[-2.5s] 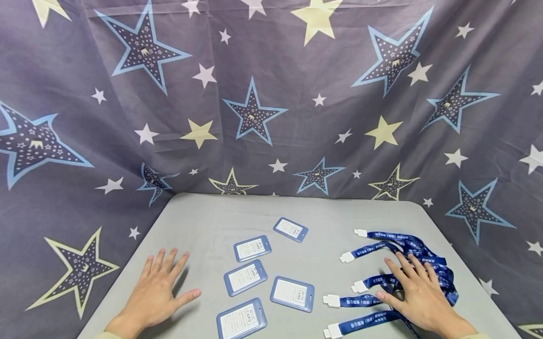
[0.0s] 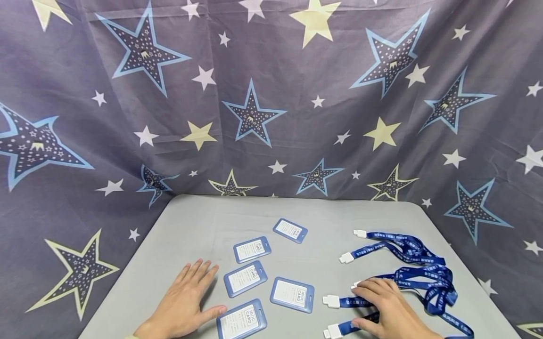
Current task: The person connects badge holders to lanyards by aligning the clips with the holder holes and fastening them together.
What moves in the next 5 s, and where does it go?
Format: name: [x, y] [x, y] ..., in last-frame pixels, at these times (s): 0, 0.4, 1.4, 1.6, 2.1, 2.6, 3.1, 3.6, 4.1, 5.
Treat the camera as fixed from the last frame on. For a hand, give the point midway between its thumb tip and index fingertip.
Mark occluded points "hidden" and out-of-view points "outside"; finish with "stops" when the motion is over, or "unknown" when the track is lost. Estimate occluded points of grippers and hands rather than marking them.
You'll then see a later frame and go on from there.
blue lanyard with white clip: [373, 318] [373, 318] [373, 318] [373, 318] [373, 318] [400, 316] [400, 317] [401, 319] [399, 321] [397, 324]
left hand: [216, 284] [220, 287] [224, 290] [225, 290] [226, 291] [227, 291] [228, 293] [232, 296] [235, 301] [240, 316]
right hand: [343, 305] [335, 311] [325, 326] [323, 327] [321, 329] [322, 330] [322, 329] [320, 325] [318, 323] [316, 322]

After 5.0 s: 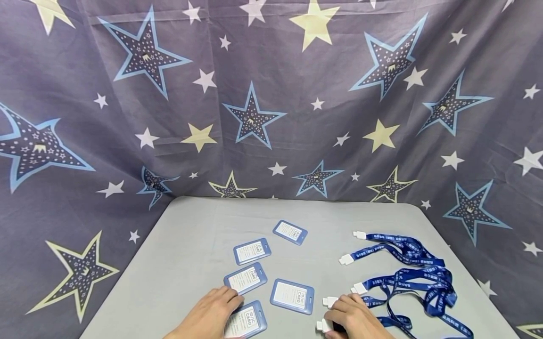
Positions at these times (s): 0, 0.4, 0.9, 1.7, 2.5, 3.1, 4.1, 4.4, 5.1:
blue badge holder with white card: [243, 321] [243, 322] [244, 321] [247, 323] [251, 325] stops
blue lanyard with white clip: [396, 320] [396, 320] [396, 321] [394, 322] [392, 324] [387, 326] [379, 329] stops
left hand: [240, 317] [239, 323] [241, 324] [247, 324] [253, 328] stops
right hand: [317, 323] [317, 324] [316, 324] [314, 324] [309, 325] [303, 326] [293, 327] [291, 327] [286, 330]

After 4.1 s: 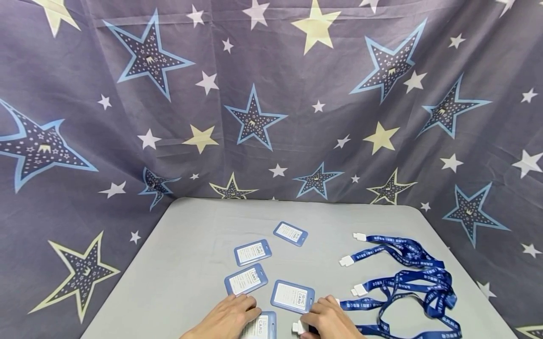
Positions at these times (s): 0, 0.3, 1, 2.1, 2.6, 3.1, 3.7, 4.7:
right hand: [293, 328] [292, 328] [287, 331] [280, 329] stops

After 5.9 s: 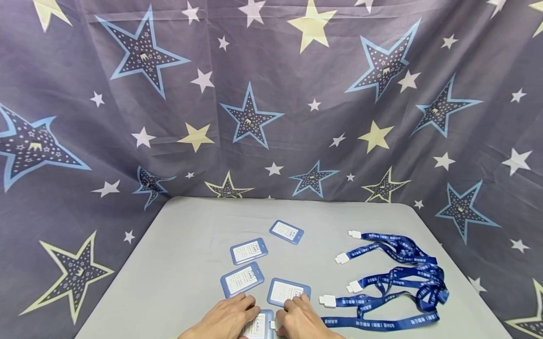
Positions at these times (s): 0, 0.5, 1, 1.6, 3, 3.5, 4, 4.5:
blue lanyard with white clip: [367, 324] [369, 324] [366, 328] [373, 328] outside stops
left hand: [254, 327] [254, 326] [254, 326] [255, 329] [254, 322] [254, 315] [256, 314] [260, 310]
right hand: [272, 326] [272, 329] [272, 329] [272, 328] [274, 321] [278, 319] [283, 318] [290, 315]

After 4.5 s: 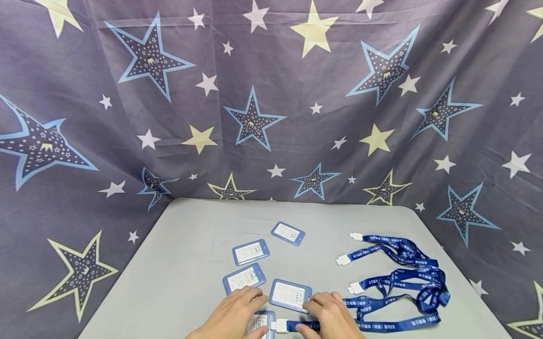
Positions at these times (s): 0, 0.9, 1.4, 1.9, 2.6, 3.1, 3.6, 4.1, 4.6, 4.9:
left hand: [262, 310] [267, 308] [268, 309] [269, 310] [272, 311] [273, 312] [273, 311] [273, 311] [275, 308] [277, 304]
right hand: [291, 315] [303, 309] [312, 304] [319, 300] stops

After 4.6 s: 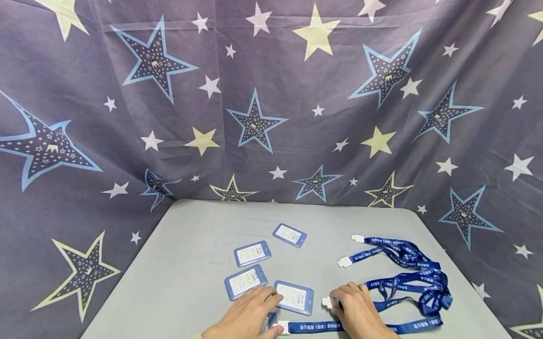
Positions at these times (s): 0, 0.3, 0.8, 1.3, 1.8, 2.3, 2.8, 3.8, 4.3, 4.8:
blue badge holder with white card: [293, 298] [293, 298] [293, 298] [293, 298] [293, 297] [293, 298] [294, 300] [298, 307] stops
left hand: [276, 310] [278, 305] [280, 299] [282, 295] [283, 297] [283, 296] [283, 299] [287, 306] stops
right hand: [322, 304] [323, 304] [322, 306] [322, 307] [322, 308] [322, 307] [321, 307] [319, 310] [318, 314] [318, 314]

